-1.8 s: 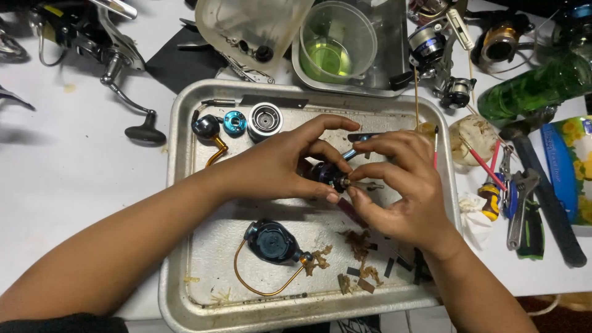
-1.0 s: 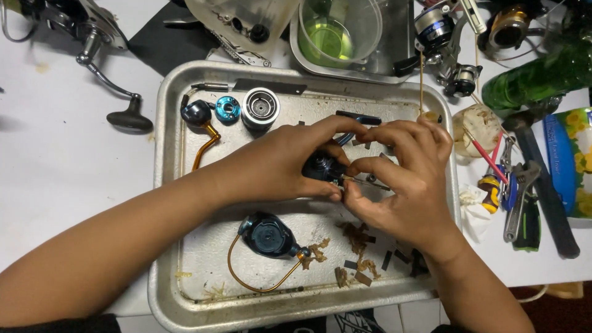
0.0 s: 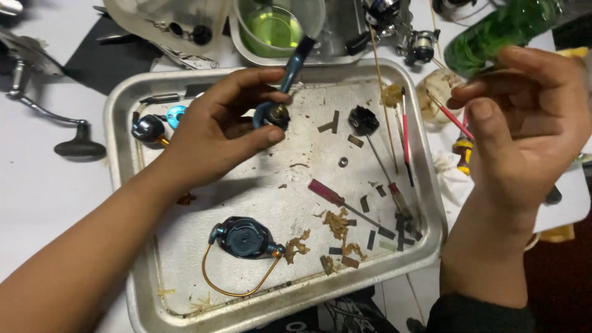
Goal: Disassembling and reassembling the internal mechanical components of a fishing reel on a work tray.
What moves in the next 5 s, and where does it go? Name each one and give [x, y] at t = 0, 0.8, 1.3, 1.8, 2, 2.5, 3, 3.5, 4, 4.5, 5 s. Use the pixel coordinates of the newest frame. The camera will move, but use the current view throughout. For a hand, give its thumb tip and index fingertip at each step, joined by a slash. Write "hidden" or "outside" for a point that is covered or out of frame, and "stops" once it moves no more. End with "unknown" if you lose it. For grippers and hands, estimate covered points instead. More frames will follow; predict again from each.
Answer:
dark blue fishing reel body: [273, 115] [260, 114] [274, 136] [274, 142] [276, 146] [278, 149] [278, 152] [277, 152] [280, 152] [280, 151] [262, 120]
pink-handled screwdriver: [340, 202] [340, 202] [338, 201] [424, 163] [486, 122] [436, 117] [419, 129] [418, 126] [424, 123] [460, 120] [348, 202]
left hand: [280, 137]/[280, 76] [274, 132]/[280, 97] [290, 158]/[297, 119] [290, 164]/[299, 126] [290, 171]/[303, 132] [291, 173]/[306, 137] [289, 173]/[309, 138] [290, 175]/[310, 137] [291, 177]/[311, 136] [293, 176]/[310, 135] [270, 133]/[291, 105]
right hand: [478, 102]/[512, 60] [427, 187]/[426, 173] [345, 212]/[350, 201] [424, 174]/[416, 168] [467, 128]/[462, 110] [383, 128]/[422, 100] [364, 138]/[398, 119] [363, 137]/[398, 123] [378, 131]/[410, 113] [408, 122]/[454, 94] [364, 224]/[349, 197]

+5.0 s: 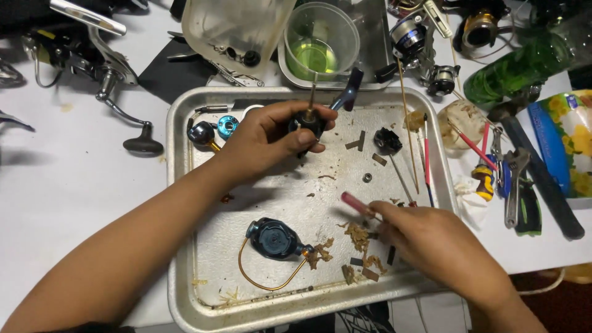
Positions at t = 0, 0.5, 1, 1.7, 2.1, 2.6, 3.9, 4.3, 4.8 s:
dark blue fishing reel body: [306, 127] [295, 119] [298, 128] [300, 121] [300, 120] [301, 115] [304, 119] stops
pink-handled screwdriver: [370, 213] [358, 220] stops
left hand: [314, 137]/[331, 117] [279, 96]/[313, 91] [283, 92]/[320, 107] [293, 110]/[322, 94] [299, 119]/[320, 95] [298, 121]/[316, 96] [307, 130]/[315, 102] [305, 132]/[315, 102] [311, 141]/[317, 106]
right hand: [384, 233]/[371, 208] [378, 239]/[363, 214] [378, 168]/[381, 152] [309, 120]/[314, 118] [310, 123]/[318, 118] [311, 125]/[318, 116] [310, 130]/[318, 126] stops

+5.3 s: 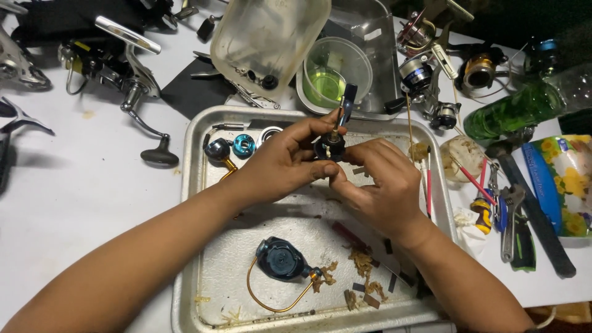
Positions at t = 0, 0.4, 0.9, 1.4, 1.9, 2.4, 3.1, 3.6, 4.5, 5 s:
dark blue fishing reel body: [329, 148] [327, 146] [329, 147] [328, 147] [328, 147] [329, 149] [330, 149] [330, 147] [339, 183] [340, 188]
left hand: [334, 170]/[336, 130] [333, 166]/[335, 131] [335, 167]/[337, 131] [332, 164]/[339, 133] [332, 161]/[340, 131] [336, 172]/[338, 133] [337, 171]/[339, 130] [338, 162]/[329, 125] [337, 195]/[337, 163] [338, 199]/[338, 168]
right hand: [332, 160]/[341, 156] [333, 158]/[342, 151] [333, 161]/[338, 153] [332, 162]/[340, 156] [333, 164]/[341, 154] [332, 162]/[343, 154] [330, 161]/[342, 155] [332, 164]/[344, 152] [350, 189]/[353, 172] [349, 193]/[352, 178]

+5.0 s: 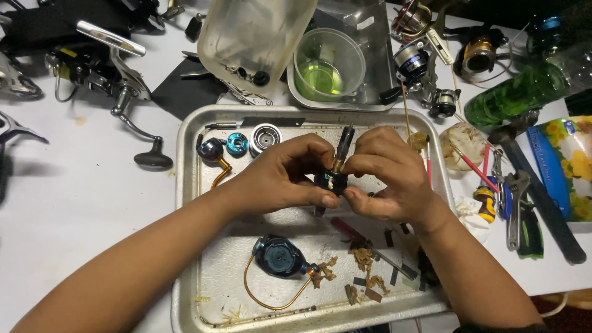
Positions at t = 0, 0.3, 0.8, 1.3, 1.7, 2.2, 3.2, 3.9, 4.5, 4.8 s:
dark blue fishing reel body: [331, 182] [330, 170] [300, 121] [236, 92] [191, 121] [210, 131] [277, 138] [292, 149] [301, 154] [303, 153]
black reel side cover: hidden hidden [386, 163] [386, 163] [386, 163] [386, 163] [392, 155] [374, 132] [374, 136] [372, 139]
left hand: [330, 194]/[329, 162] [327, 188]/[321, 152] [286, 114]/[292, 96] [192, 69]/[226, 64] [149, 120]/[191, 105] [180, 144]/[207, 94] [254, 147]/[275, 105] [275, 156]/[292, 120] [290, 162]/[303, 123] [289, 160]/[302, 124]
right hand: [340, 187]/[343, 172] [343, 177]/[341, 159] [395, 126]/[404, 105] [389, 122]/[392, 110] [369, 163]/[377, 160] [460, 187]/[473, 185] [391, 163]/[393, 149] [375, 164]/[371, 117] [401, 131]/[354, 113] [399, 134]/[354, 117]

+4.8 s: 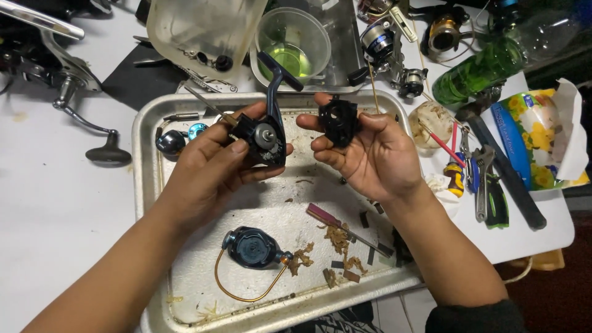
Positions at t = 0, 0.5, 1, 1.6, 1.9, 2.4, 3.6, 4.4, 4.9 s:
dark blue fishing reel body: [265, 139] [264, 139] [266, 139] [252, 129] [214, 111] [207, 109] [211, 111] [214, 122] [208, 110]
black reel side cover: [339, 121] [336, 120] [333, 118] [344, 113] [460, 82] [394, 149] [347, 149] stops
small metal bearing: [343, 180] [343, 180] [343, 180] [343, 180] [343, 180] [343, 180] [338, 183] [354, 177] [419, 171]
left hand: [248, 146]/[263, 108] [247, 145]/[263, 109] [251, 147]/[263, 110] [234, 139]/[245, 97] [188, 122]/[201, 79] [181, 120]/[195, 76] [181, 123]/[202, 104] [180, 119]/[205, 109] [181, 118]/[202, 86]
right hand: [363, 114]/[317, 99] [357, 117]/[319, 96] [350, 119]/[322, 92] [363, 117]/[336, 88] [486, 86]/[447, 62] [399, 152]/[385, 126] [337, 189]/[334, 177] [359, 183]/[350, 170] [419, 175]/[423, 167]

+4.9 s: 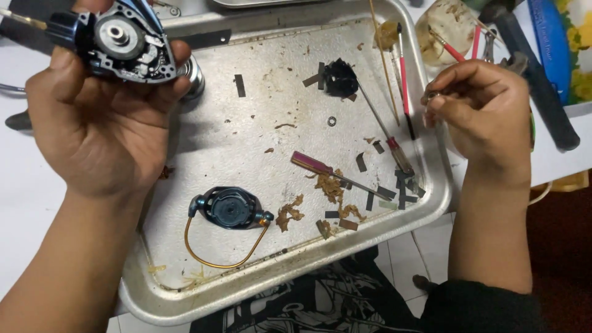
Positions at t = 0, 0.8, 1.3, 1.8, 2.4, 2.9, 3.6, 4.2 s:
dark blue fishing reel body: [120, 41] [115, 39] [137, 49] [144, 52] [168, 59] [179, 63] stops
black reel side cover: [339, 79] [339, 79] [339, 79] [333, 81] [334, 79] [331, 79] [331, 82] [329, 86]
small metal bearing: [430, 96] [409, 64] [359, 55] hidden hidden hidden hidden hidden
left hand: [71, 57]/[105, 5] [77, 53]/outside [95, 59]/outside [98, 68]/[131, 0] [135, 72]/[148, 8] [150, 78]/[159, 10] [150, 79]/[160, 12] [151, 82]/[159, 15]
right hand: [430, 102]/[436, 91] [402, 72]/[408, 56] [359, 59]/[351, 50] [337, 81]/[334, 68] [339, 81]/[333, 73] [335, 82]/[329, 72] [339, 80]/[329, 72] [328, 87]/[322, 70]

